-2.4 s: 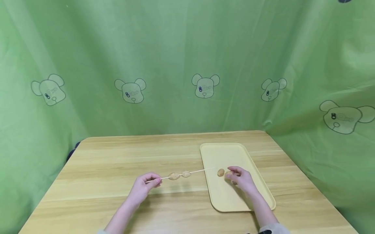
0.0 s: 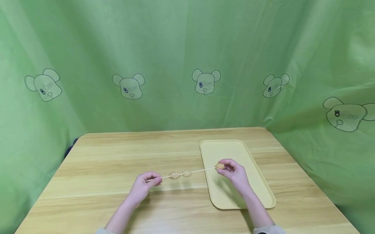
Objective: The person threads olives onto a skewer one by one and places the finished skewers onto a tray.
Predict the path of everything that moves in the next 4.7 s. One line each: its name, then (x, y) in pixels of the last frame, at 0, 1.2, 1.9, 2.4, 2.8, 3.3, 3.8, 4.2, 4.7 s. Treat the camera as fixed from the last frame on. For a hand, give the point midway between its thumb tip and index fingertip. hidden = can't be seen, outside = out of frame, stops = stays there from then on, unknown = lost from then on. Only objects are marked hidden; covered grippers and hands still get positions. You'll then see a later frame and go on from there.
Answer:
yellow-brown olive: (220, 167) (214, 165) (213, 165) (211, 166) (210, 166) (209, 165) (206, 167) (204, 167) (203, 167)
right hand: (227, 166) (221, 166) (221, 166) (219, 166) (219, 166) (218, 164) (214, 166) (213, 166) (211, 167)

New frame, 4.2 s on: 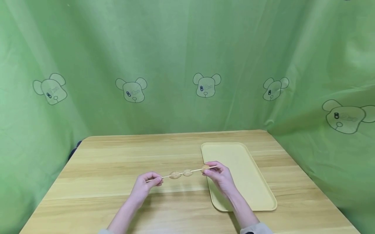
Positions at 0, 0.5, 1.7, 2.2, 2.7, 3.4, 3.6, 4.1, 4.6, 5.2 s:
yellow-brown olive: (205, 168) (203, 169) (199, 170) (200, 171) (201, 171) (197, 170) stops
right hand: (214, 167) (212, 168) (208, 169) (209, 170) (209, 169) (230, 164) (234, 162) (234, 165) (230, 169) (229, 170)

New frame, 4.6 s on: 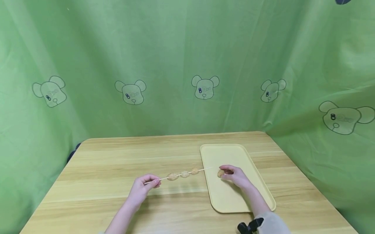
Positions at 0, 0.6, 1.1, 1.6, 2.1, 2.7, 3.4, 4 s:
wooden skewer with olives: (179, 175) (179, 175) (178, 175) (176, 176) (173, 176) stops
yellow-brown olive: (220, 173) (220, 174) (218, 172) (216, 170) (215, 169) stops
left hand: (169, 180) (169, 180) (168, 179) (166, 180) (163, 181) stops
right hand: (229, 170) (228, 171) (227, 170) (225, 168) (224, 168) stops

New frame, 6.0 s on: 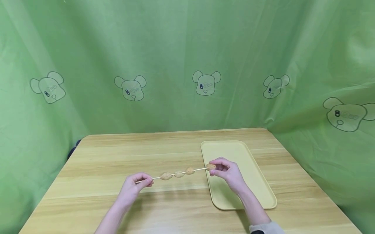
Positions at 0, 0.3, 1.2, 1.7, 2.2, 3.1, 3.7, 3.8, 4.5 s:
wooden skewer with olives: (174, 175) (175, 174) (177, 175) (179, 174) (180, 175) (183, 176) (190, 179) (191, 180) (199, 188)
yellow-brown olive: (190, 171) (191, 171) (193, 170) (195, 169) (196, 170) (199, 170) (203, 171) (204, 171) (207, 174)
left hand: (162, 179) (164, 179) (165, 179) (168, 179) (168, 181) (172, 182) (180, 189) (183, 193) (197, 209)

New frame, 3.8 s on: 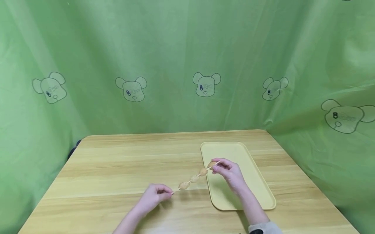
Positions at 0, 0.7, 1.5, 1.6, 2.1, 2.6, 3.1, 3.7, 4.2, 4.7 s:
wooden skewer with olives: (191, 181) (198, 189) (202, 178) (204, 175) (212, 167) (220, 166) (225, 168) (225, 173) stops
yellow-brown olive: (203, 172) (207, 174) (209, 161) (209, 159) (215, 150) (219, 149) (222, 154) (221, 159) stops
yellow-brown olive: (212, 165) (213, 164) (212, 152) (212, 149) (216, 142) (219, 141) (221, 147) (219, 153) stops
left hand: (182, 193) (197, 209) (207, 197) (209, 194) (219, 184) (230, 180) (237, 182) (239, 183) stops
right hand: (221, 164) (223, 163) (241, 163) (246, 165) (273, 176) (278, 187) stops

